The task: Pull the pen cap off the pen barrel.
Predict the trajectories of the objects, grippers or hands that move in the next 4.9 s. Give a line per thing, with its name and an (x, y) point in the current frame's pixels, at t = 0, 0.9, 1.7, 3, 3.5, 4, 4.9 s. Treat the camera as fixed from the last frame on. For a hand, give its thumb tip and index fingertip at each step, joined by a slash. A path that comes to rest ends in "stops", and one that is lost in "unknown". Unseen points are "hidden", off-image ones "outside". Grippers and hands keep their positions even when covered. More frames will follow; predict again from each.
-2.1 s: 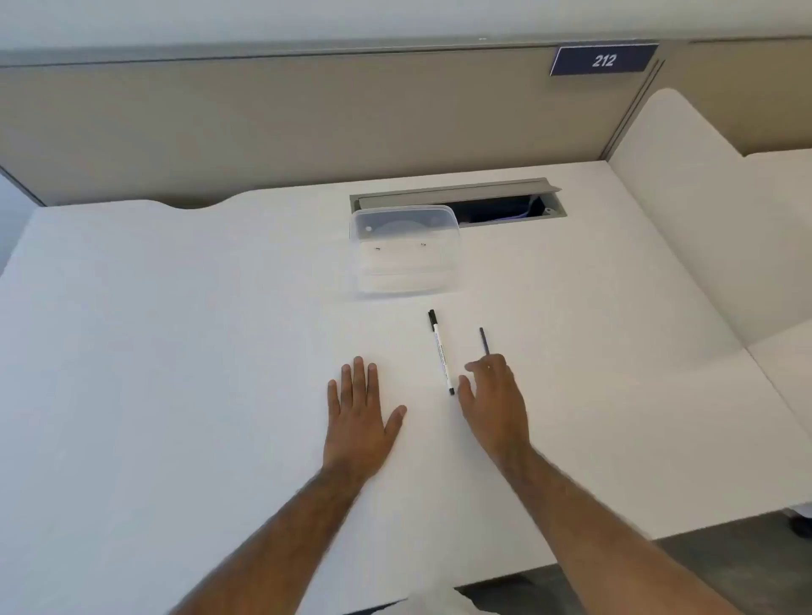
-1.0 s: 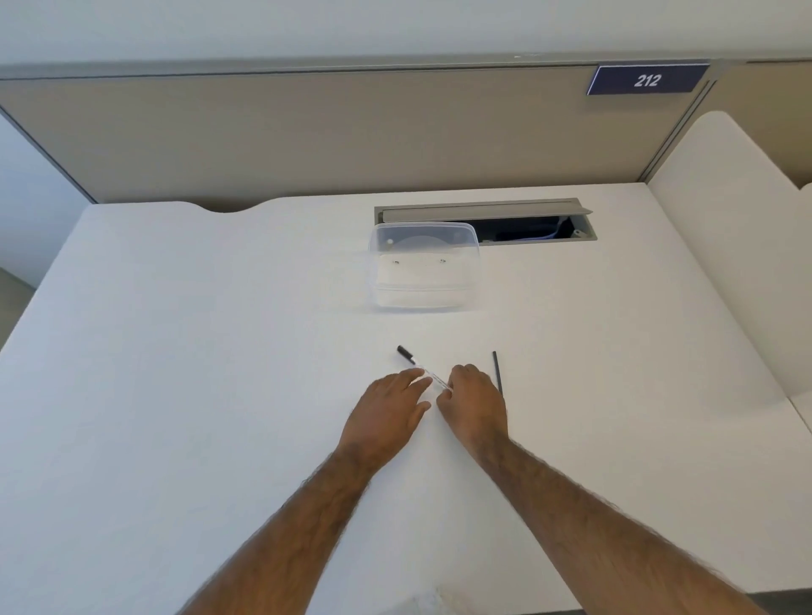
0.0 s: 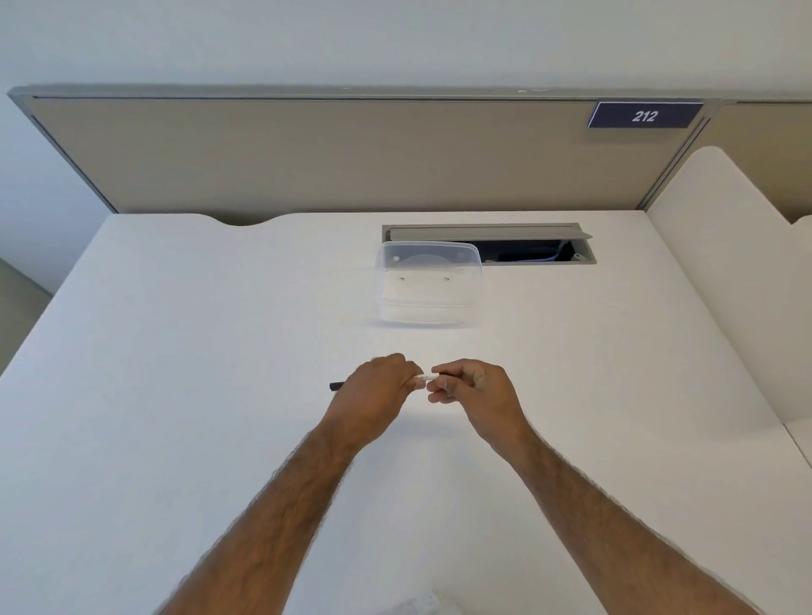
white pen barrel with black tip: (391, 380) (396, 375) (396, 383) (383, 385) (377, 382) (377, 379) (366, 396)
short black pen cap: hidden hidden hidden hidden (437, 375) (442, 383) (456, 382)
left hand: (418, 376)/(419, 384) (425, 372)/(422, 379) (425, 383)/(419, 385) (434, 378)/(429, 387) (430, 375)/(426, 381) (421, 379)/(424, 379) (403, 383)/(401, 389)
right hand: (443, 379)/(436, 376) (451, 377)/(446, 386) (452, 382)/(445, 391) (448, 379)/(441, 393) (444, 379)/(438, 376) (447, 387)/(442, 384) (460, 394)/(462, 403)

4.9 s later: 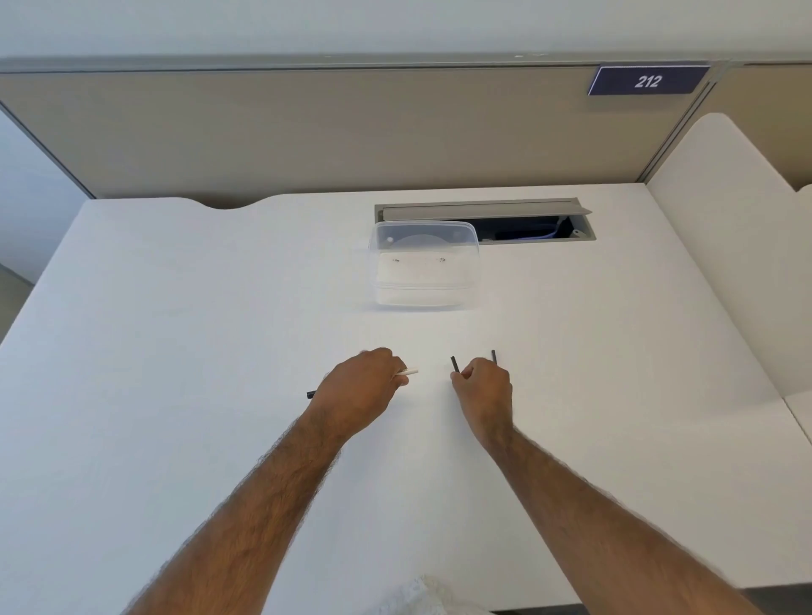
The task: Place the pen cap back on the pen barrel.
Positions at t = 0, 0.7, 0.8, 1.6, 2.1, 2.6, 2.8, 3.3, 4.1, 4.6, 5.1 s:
white pen barrel with black tip: (364, 383) (352, 391) (352, 393) (400, 398) (431, 387) (430, 365) (422, 356) (420, 348) (423, 343) (428, 347) (417, 337)
left hand: (401, 369)/(400, 374) (389, 377)/(389, 381) (389, 378)/(390, 383) (402, 359)/(405, 365) (420, 384)/(425, 367) (430, 367)/(434, 382) (415, 360)/(420, 373) (413, 353)/(411, 370) (407, 355)/(409, 370) (409, 358)/(407, 375) (412, 349)/(419, 353)
right hand: (460, 376)/(461, 386) (463, 373)/(466, 385) (462, 374)/(467, 386) (405, 408)/(412, 406) (448, 406)/(446, 399) (437, 370)/(431, 365) (423, 361)/(426, 362) (424, 352)/(425, 355) (424, 351)/(427, 353) (430, 349)/(434, 356) (435, 351)/(424, 344)

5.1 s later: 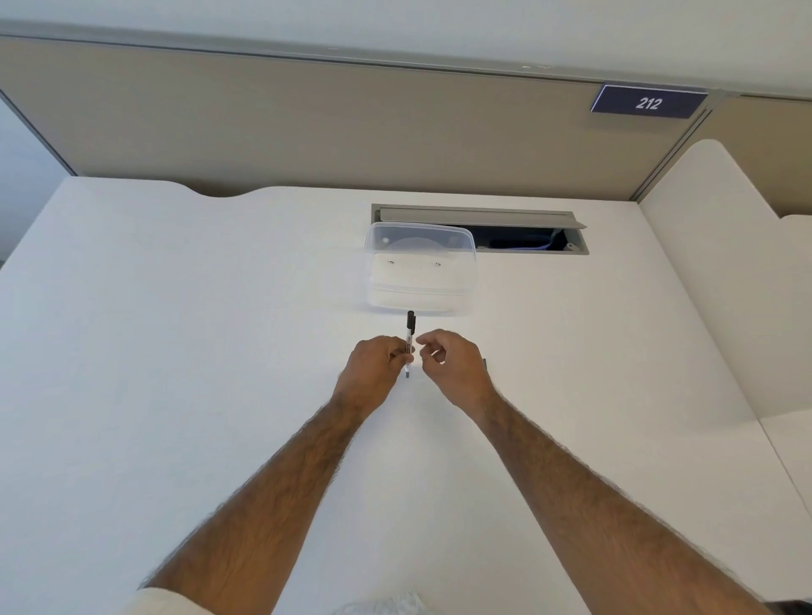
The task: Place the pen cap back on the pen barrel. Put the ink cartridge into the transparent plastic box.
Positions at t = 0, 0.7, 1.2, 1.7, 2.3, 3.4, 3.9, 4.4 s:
white pen barrel with black tip: (410, 342) (395, 326) (384, 306) (369, 342) (366, 361) (377, 378) stops
thin dark blue ink cartridge: (407, 374) (405, 367) (408, 368) (419, 371) (423, 367) hidden hidden hidden
left hand: (404, 354)/(411, 358) (395, 344)/(400, 341) (388, 325)/(392, 322) (370, 362)/(370, 368) (363, 381)/(359, 389) (364, 391)/(369, 397) (362, 387)/(368, 395) (357, 373)/(355, 367)
right hand: (428, 358)/(417, 349) (407, 369)/(406, 364) (412, 371)/(409, 373) (427, 377)/(424, 378) (430, 372)/(428, 373) (380, 381)/(380, 380) (381, 379)/(381, 380) (401, 379)/(397, 383)

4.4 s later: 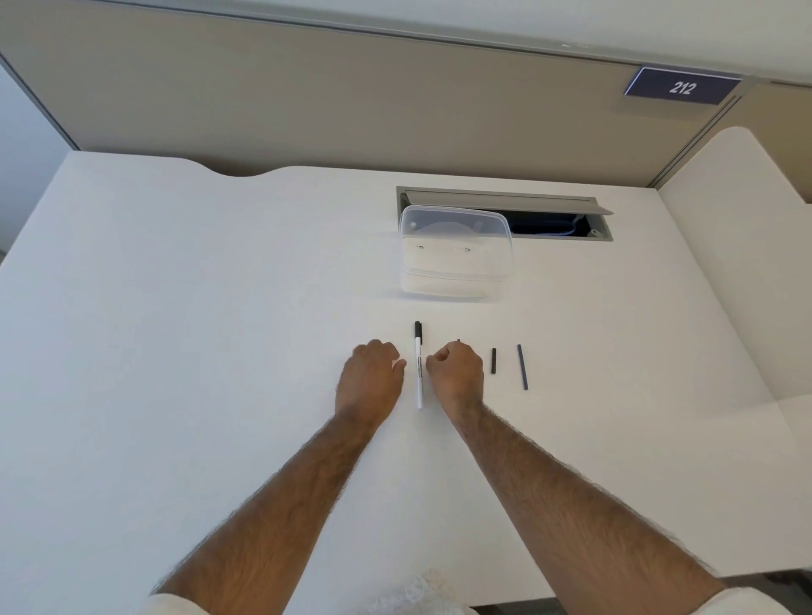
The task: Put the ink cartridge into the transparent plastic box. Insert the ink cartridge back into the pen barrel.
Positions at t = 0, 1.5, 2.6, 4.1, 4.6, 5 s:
white pen barrel with black tip: (419, 365) (419, 365) (419, 365) (447, 365) (455, 349) (458, 326)
thin dark blue ink cartridge: (523, 366) (523, 366) (523, 366) (528, 359) (555, 346) (557, 337)
left hand: (398, 360)/(393, 355) (384, 357)/(373, 322) (387, 356)/(375, 323) (452, 360)/(455, 368) (460, 344)/(462, 348) (460, 325)/(464, 328)
right hand: (443, 365)/(439, 370) (459, 234)/(456, 237) (411, 369)/(427, 371) (545, 362)/(542, 356) (558, 353)/(555, 353) (556, 335)/(555, 334)

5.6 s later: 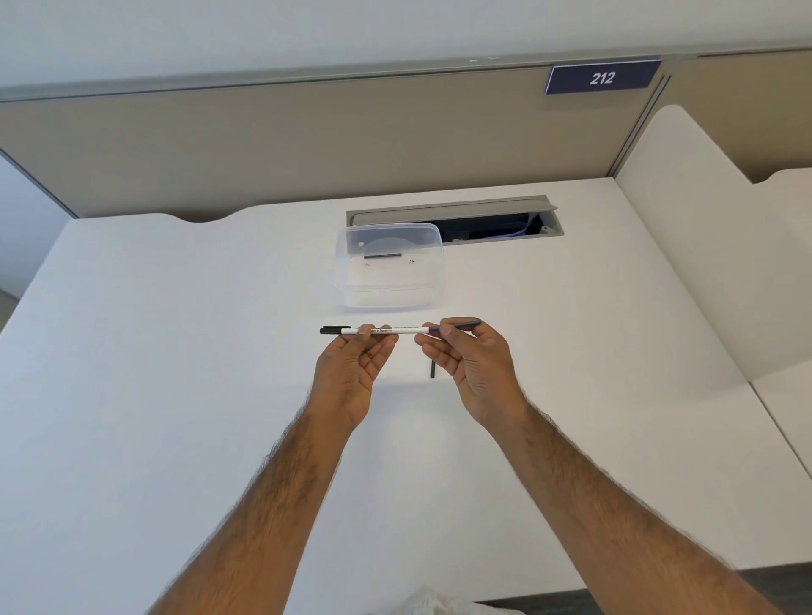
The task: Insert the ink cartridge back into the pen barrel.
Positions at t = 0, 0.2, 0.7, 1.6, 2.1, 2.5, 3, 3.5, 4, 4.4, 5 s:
white pen barrel with black tip: (374, 330) (381, 328) (393, 331) (379, 351) (357, 362) (358, 357) (369, 353) (379, 352) (383, 346) (387, 349) (390, 349)
short black pen cap: (433, 368) (433, 368) (433, 368) (433, 368) (426, 362) (429, 326) (426, 333) (427, 334) (432, 332) (435, 337) (438, 338)
left hand: (369, 330)/(374, 331) (373, 328)/(381, 330) (397, 330)/(402, 327) (385, 352)/(386, 353) (362, 362)/(363, 363) (360, 357)/(364, 356) (372, 353)/(376, 353) (380, 354)/(383, 353) (384, 346)/(387, 346) (390, 349)/(396, 353) (395, 347)/(395, 357)
right hand: (442, 329)/(440, 327) (436, 329)/(433, 323) (438, 321)/(436, 316) (438, 348)/(439, 351) (438, 374)/(438, 372) (441, 333)/(438, 328) (441, 336)/(434, 331) (438, 337)/(427, 330) (440, 333)/(431, 331) (443, 343)/(435, 339) (447, 341)/(440, 346)

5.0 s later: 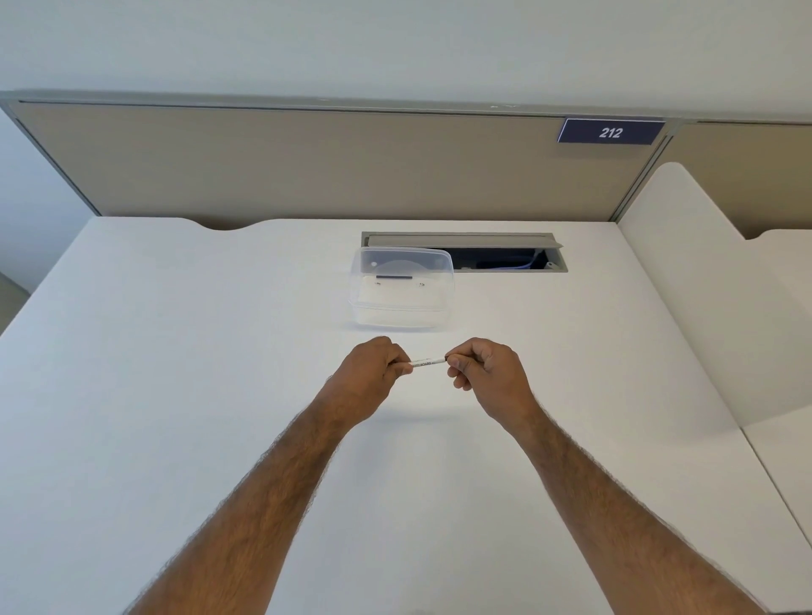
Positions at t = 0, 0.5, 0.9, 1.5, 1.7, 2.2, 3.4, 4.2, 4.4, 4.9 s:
white pen barrel with black tip: (401, 365) (404, 363) (406, 364) (402, 369) (403, 368) (402, 368) (399, 369) (401, 367) (402, 365) (428, 377)
short black pen cap: (448, 359) hidden hidden hidden hidden hidden hidden hidden hidden (454, 420)
left hand: (407, 364)/(406, 373) (412, 360)/(411, 365) (414, 365)/(413, 370) (414, 370)/(409, 375) (410, 365)/(411, 374) (407, 364)/(408, 371) (403, 368)/(403, 372) (401, 367)/(400, 369) (399, 365)/(399, 367) (422, 383)/(435, 376)
right hand: (457, 362)/(450, 366) (457, 359)/(450, 363) (458, 363)/(451, 367) (459, 366)/(451, 369) (458, 364)/(450, 368) (455, 364)/(447, 366) (454, 365)/(447, 369) (454, 370)/(446, 374) (449, 373)/(444, 380) (420, 361)/(419, 370)

